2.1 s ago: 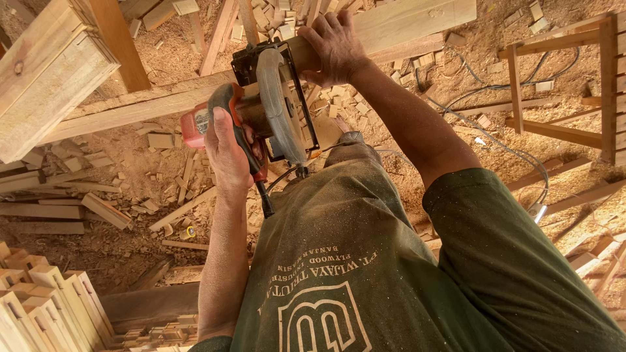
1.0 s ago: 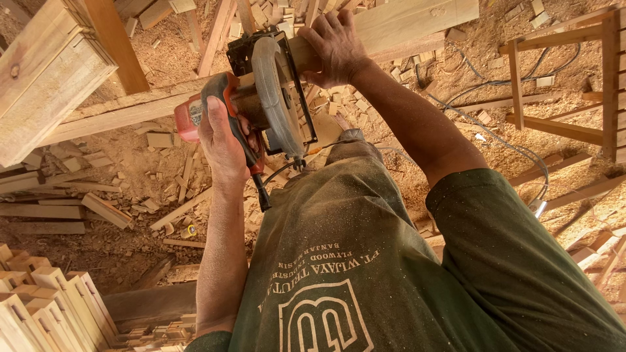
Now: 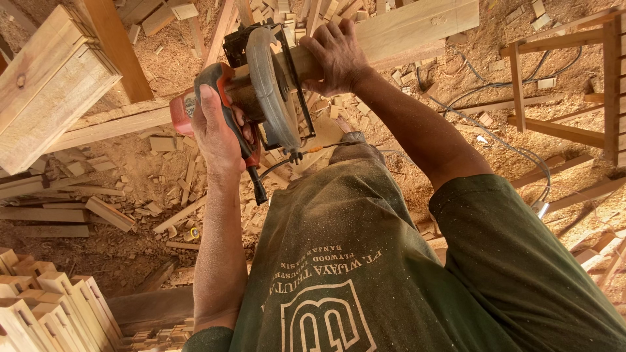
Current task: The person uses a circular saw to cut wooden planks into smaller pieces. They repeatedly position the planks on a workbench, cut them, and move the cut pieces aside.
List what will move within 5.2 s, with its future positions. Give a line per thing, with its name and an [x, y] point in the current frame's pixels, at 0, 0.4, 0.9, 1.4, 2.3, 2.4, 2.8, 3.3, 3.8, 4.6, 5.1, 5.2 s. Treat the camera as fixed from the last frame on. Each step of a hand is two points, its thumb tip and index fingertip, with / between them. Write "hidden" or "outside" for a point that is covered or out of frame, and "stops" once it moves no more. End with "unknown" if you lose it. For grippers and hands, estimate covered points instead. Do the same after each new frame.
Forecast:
red and black circular saw: [242, 94] [238, 83] [230, 67] [220, 62] [196, 175] [204, 173] [231, 162] [265, 141] [262, 130] [259, 121] [256, 111] [256, 109]
pale yellowish plank with slotted ends: [377, 41] [374, 42] [373, 41] [370, 42] [419, 14] [388, 40] [371, 57] [383, 50] stops
left hand: [203, 91]/[224, 79] [197, 78]/[222, 72] [186, 49]/[216, 60] [176, 38]/[206, 60] [142, 189]/[159, 156] [150, 186]/[164, 154] [192, 169]/[211, 144] [231, 144]/[243, 122] [231, 136]/[242, 113] [227, 126]/[245, 118] [222, 115]/[234, 96] [222, 112]/[240, 99]
right hand: [308, 85]/[301, 40] [307, 85]/[302, 40] [307, 84]/[300, 41] [308, 89]/[302, 42] [423, 14]/[411, 5] [401, 29]/[388, 37] [363, 70]/[369, 76] [314, 91]/[309, 44] stops

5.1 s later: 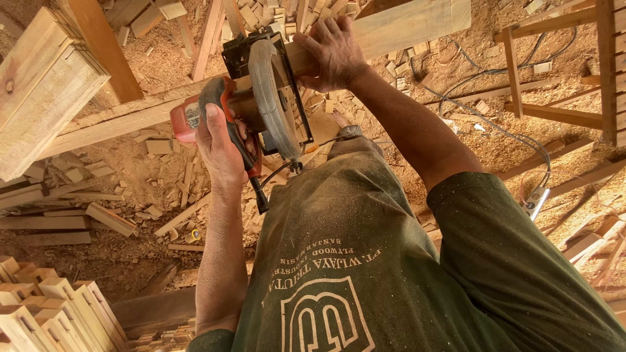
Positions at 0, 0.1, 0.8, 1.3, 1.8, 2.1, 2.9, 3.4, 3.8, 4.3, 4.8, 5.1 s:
red and black circular saw: [244, 103] [243, 100] [237, 87] [234, 76] [228, 65] [218, 40] [200, 126] [243, 131] [248, 125] [249, 119] [247, 116] [244, 110]
pale yellowish plank with slotted ends: [372, 36] [372, 36] [371, 38] [370, 37] [370, 38] [372, 40] [373, 35] [370, 21] stops
left hand: [208, 107]/[221, 88] [208, 104]/[226, 91] [199, 89]/[218, 75] [195, 79]/[219, 70] [185, 62]/[209, 59] [162, 24]/[195, 47] [156, 146]/[176, 115] [203, 136]/[221, 115] [212, 132]/[227, 109] [214, 128]/[223, 105] [209, 121]/[227, 103] [205, 112]/[231, 106]
right hand: [304, 82]/[294, 36] [304, 83]/[295, 36] [303, 84]/[295, 38] [302, 83]/[295, 39] [302, 83]/[295, 38] [301, 87]/[296, 37] [312, 57]/[316, 41] [301, 78]/[289, 31] stops

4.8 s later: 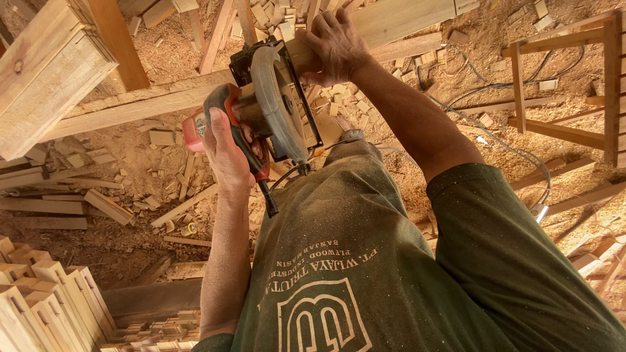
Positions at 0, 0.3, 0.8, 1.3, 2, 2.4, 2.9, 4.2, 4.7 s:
red and black circular saw: [250, 110] [248, 104] [243, 91] [236, 75] [224, 48] [196, 68] [205, 151] stops
pale yellowish plank with slotted ends: [379, 25] [379, 25] [378, 26] [378, 29] [378, 28] [372, 28] [360, 34] [377, 48] [441, 105]
left hand: [213, 112]/[232, 96] [209, 103]/[236, 99] [202, 89]/[217, 76] [191, 71]/[210, 57] [168, 32]/[202, 50] [141, 63]/[182, 65] [170, 152]/[194, 148] [179, 154]/[205, 155] [169, 157]/[186, 138]
right hand: [306, 80]/[298, 33] [305, 80]/[297, 33] [304, 81]/[296, 33] [306, 82]/[298, 34] [305, 82]/[298, 32] [305, 84]/[299, 35] [300, 92]/[289, 36] [353, 84]/[345, 33] [433, 72]/[436, 55]

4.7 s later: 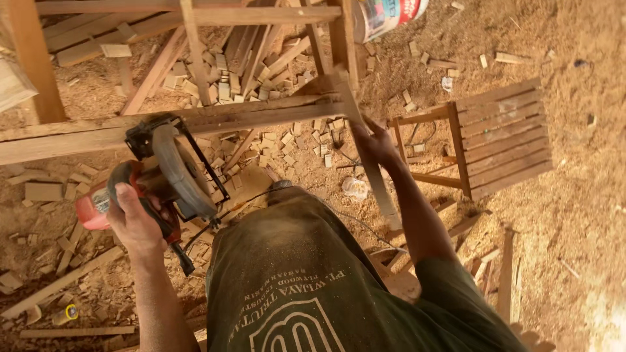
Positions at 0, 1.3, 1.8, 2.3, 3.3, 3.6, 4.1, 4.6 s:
red and black circular saw: [156, 186] [244, 50] [235, 45] stops
pale yellowish plank with slotted ends: [368, 152] [383, 221] [345, 172] [273, 202] outside outside outside outside
left hand: [119, 188]/[135, 172] outside/[232, 20] [303, 135]/[275, 92] [217, 182]/[202, 176] [89, 319]/[84, 282] outside outside outside
right hand: [361, 127]/[360, 116] [395, 194]/[376, 190] [371, 161]/[344, 161] [294, 162]/[280, 158] outside [10, 341]/[23, 317] [99, 238]/[102, 223] [192, 211]/[198, 193]

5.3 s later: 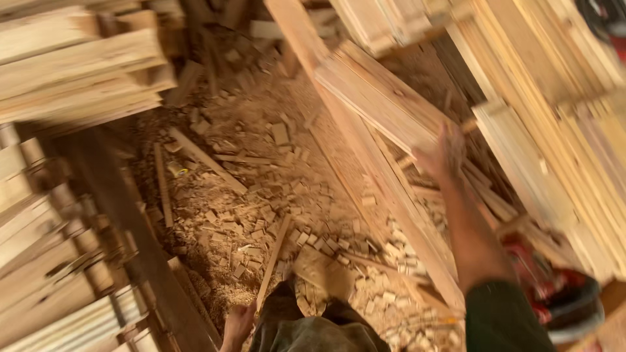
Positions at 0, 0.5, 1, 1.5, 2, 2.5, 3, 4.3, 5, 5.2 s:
red and black circular saw: [550, 291] [550, 291] [550, 291] [550, 291] [550, 291] [550, 291] [534, 286] [510, 295] [427, 298] [412, 293]
pinkish plank with slotted ends: [377, 106] [371, 101] [376, 107] [356, 189] [385, 280] outside outside outside [509, 345] [509, 342]
left hand: [257, 297]/[254, 308] [247, 330]/[241, 341] unknown
right hand: [409, 153]/[443, 120] [388, 140]/[410, 103] [395, 156]/[397, 117] [367, 259]/[379, 218] [384, 313]/[399, 280] outside outside outside [468, 324]/[500, 307] [467, 323]/[499, 305]

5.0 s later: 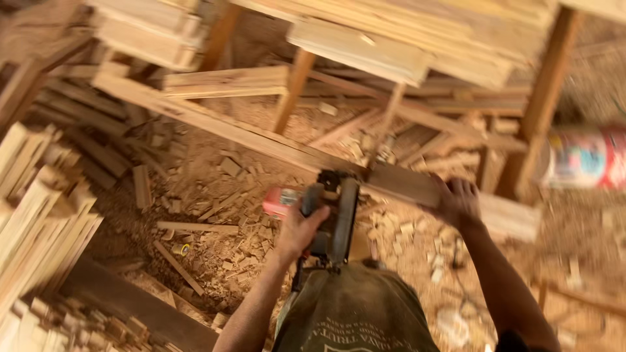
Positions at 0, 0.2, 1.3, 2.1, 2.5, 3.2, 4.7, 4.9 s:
red and black circular saw: [320, 217] [315, 220] [320, 214] [322, 208] [326, 200] [353, 191] [358, 185] [360, 184]
left hand: [327, 209]/[323, 196] [323, 211]/[318, 199] [327, 202]/[322, 199] [324, 200]/[320, 196] [329, 203]/[328, 189] [347, 180]/[350, 183] [346, 165]/[355, 172] [350, 165]/[358, 168]
right hand: [420, 208]/[432, 175] [422, 207]/[436, 173] [417, 208]/[432, 173] [418, 208]/[434, 175] [390, 195]/[406, 161] stops

